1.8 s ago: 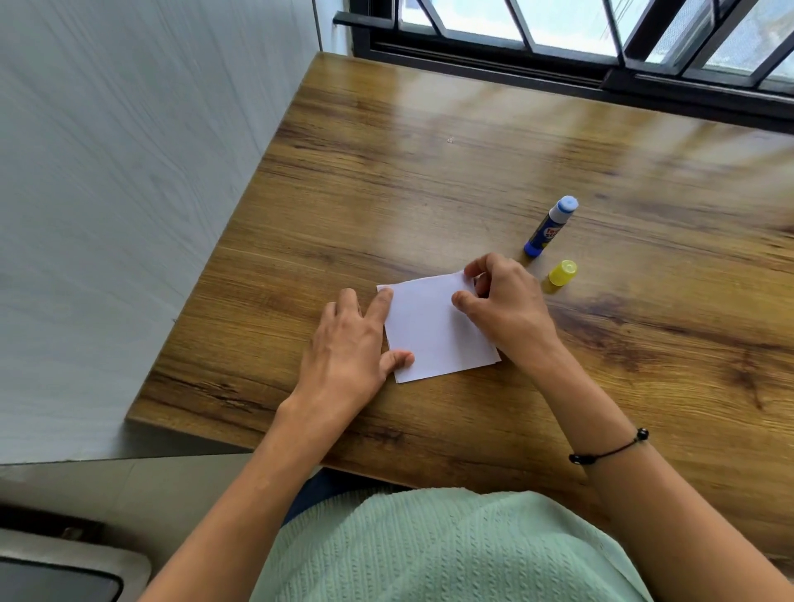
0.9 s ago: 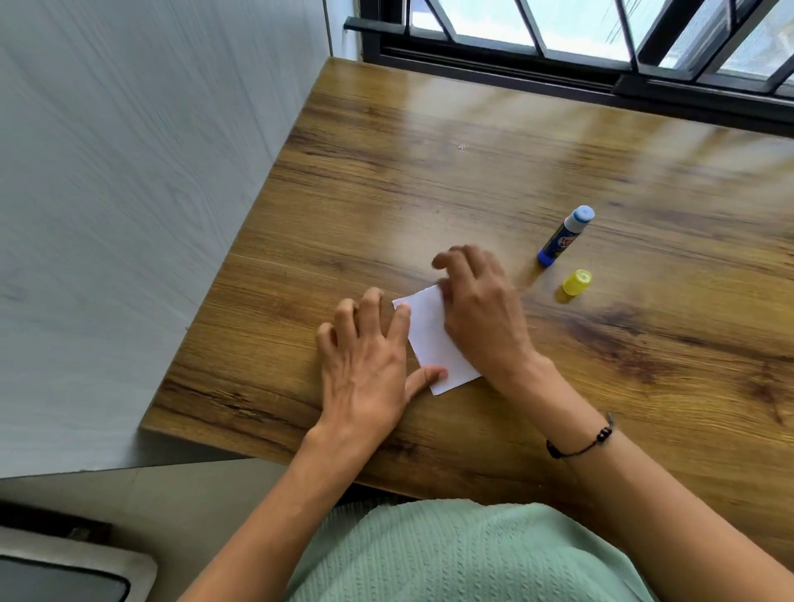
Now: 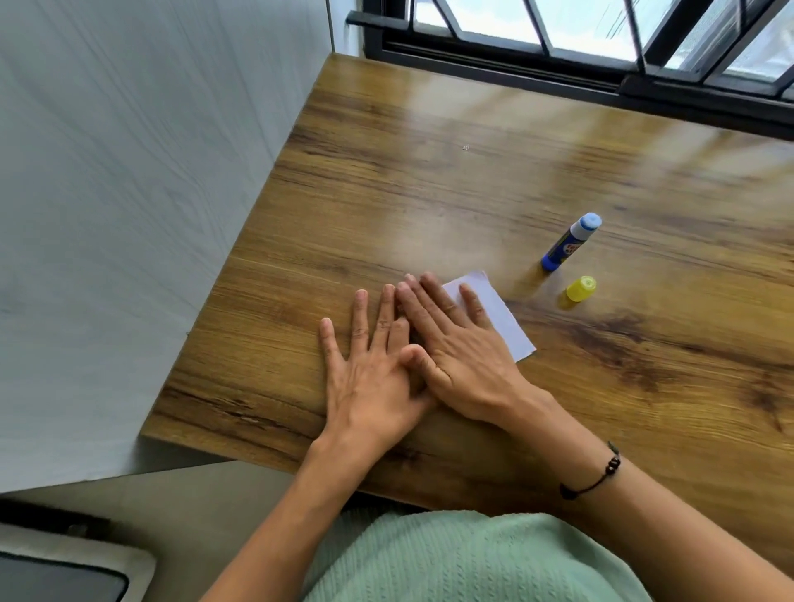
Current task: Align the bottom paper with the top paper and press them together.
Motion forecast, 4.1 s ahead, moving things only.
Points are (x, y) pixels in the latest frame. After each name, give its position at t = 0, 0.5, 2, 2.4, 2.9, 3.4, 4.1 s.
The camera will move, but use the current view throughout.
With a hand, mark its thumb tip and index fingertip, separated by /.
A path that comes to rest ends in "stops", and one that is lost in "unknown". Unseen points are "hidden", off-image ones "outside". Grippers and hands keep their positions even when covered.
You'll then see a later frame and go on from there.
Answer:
white square paper sheets: (466, 333) (468, 345) (464, 333) (461, 315) (460, 309) (454, 286) (478, 299)
left hand: (447, 375)/(403, 290) (439, 336)/(413, 312) (448, 281)/(435, 291) (466, 242)/(457, 257) (475, 281)/(483, 227) (452, 211)/(445, 227) (481, 236)/(472, 248)
right hand: (401, 347)/(406, 280) (481, 327)/(515, 281) (499, 272)/(497, 291) (494, 277)/(493, 295) (503, 271)/(498, 286) (493, 260)/(494, 277) (483, 227)/(488, 242)

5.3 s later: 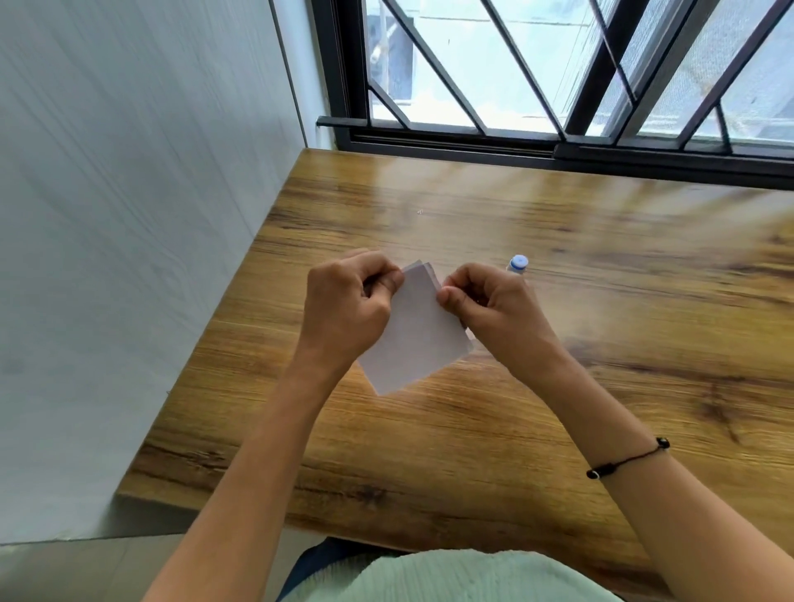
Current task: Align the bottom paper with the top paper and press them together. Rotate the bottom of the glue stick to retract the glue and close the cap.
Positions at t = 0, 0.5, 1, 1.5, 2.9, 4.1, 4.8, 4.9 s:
white square paper sheets: (408, 328) (417, 369) (435, 376) (442, 381) stops
blue glue stick: (515, 272) (515, 272) (515, 272) (515, 272) (471, 281) stops
left hand: (392, 269)/(398, 281) (373, 336)/(370, 312) (387, 394)/(388, 369) (488, 305)/(474, 272) (477, 281)/(484, 277) (480, 279)/(485, 279) stops
right hand: (439, 290)/(444, 302) (466, 319)/(449, 305) (432, 386)/(437, 340) (523, 330)/(526, 298) (474, 312)/(453, 310) (484, 305)/(455, 312) (477, 314)/(457, 306) (476, 314)/(459, 306)

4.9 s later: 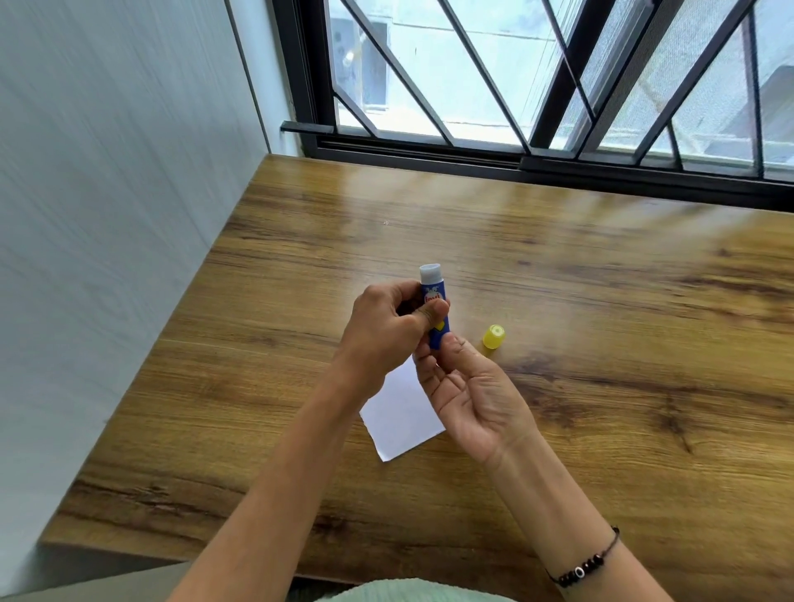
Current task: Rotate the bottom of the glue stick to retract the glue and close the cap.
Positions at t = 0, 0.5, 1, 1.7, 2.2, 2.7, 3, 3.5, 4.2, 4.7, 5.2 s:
right hand: (439, 333)/(422, 324) (440, 337)/(426, 324) (432, 335)/(427, 324) (447, 322)/(412, 330) (454, 323)/(418, 323) (450, 329)/(419, 328) (443, 331)/(417, 328) (439, 332)/(412, 329) (429, 343)/(429, 325) (431, 337)/(419, 324) (435, 333)/(417, 323)

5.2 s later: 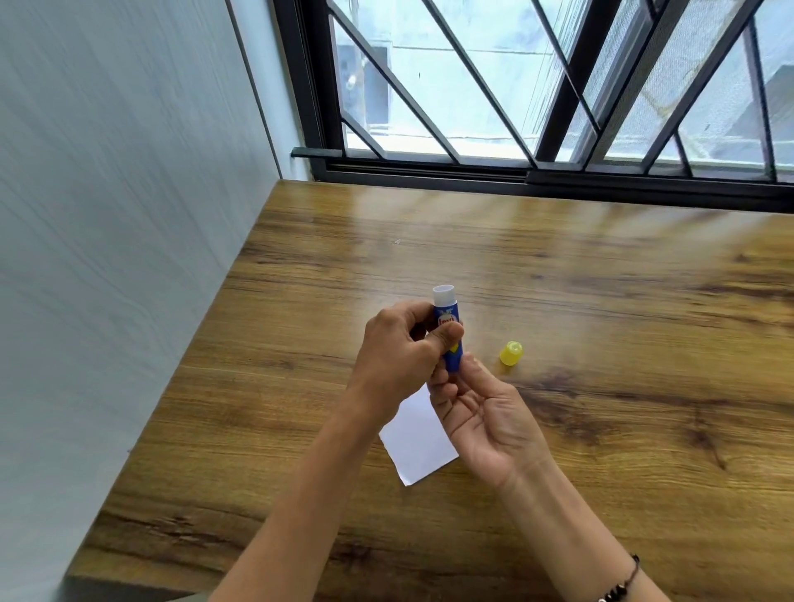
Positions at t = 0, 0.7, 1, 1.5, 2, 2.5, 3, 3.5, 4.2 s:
blue glue stick: (449, 328) (447, 327) (452, 328) (453, 327) (443, 337) (429, 339) (447, 347) (479, 345) (497, 348)
yellow glue stick cap: (511, 354) (511, 354) (511, 354) (511, 354) (511, 354) (509, 346) (484, 333) (508, 321) (505, 325)
left hand: (456, 325)/(455, 324) (455, 324)/(457, 323) (459, 323)/(461, 325) (460, 323)/(462, 324) (451, 327)/(457, 330) (435, 335)/(443, 343) (459, 343)/(474, 355) (493, 345)/(496, 338) (500, 341)/(494, 342)
right hand: (453, 353)/(434, 343) (454, 357)/(436, 339) (461, 347)/(432, 351) (462, 348)/(433, 349) (473, 348)/(459, 353) (509, 345)/(491, 333) (484, 342)/(474, 320) (489, 311)/(517, 317) (492, 338)/(504, 316)

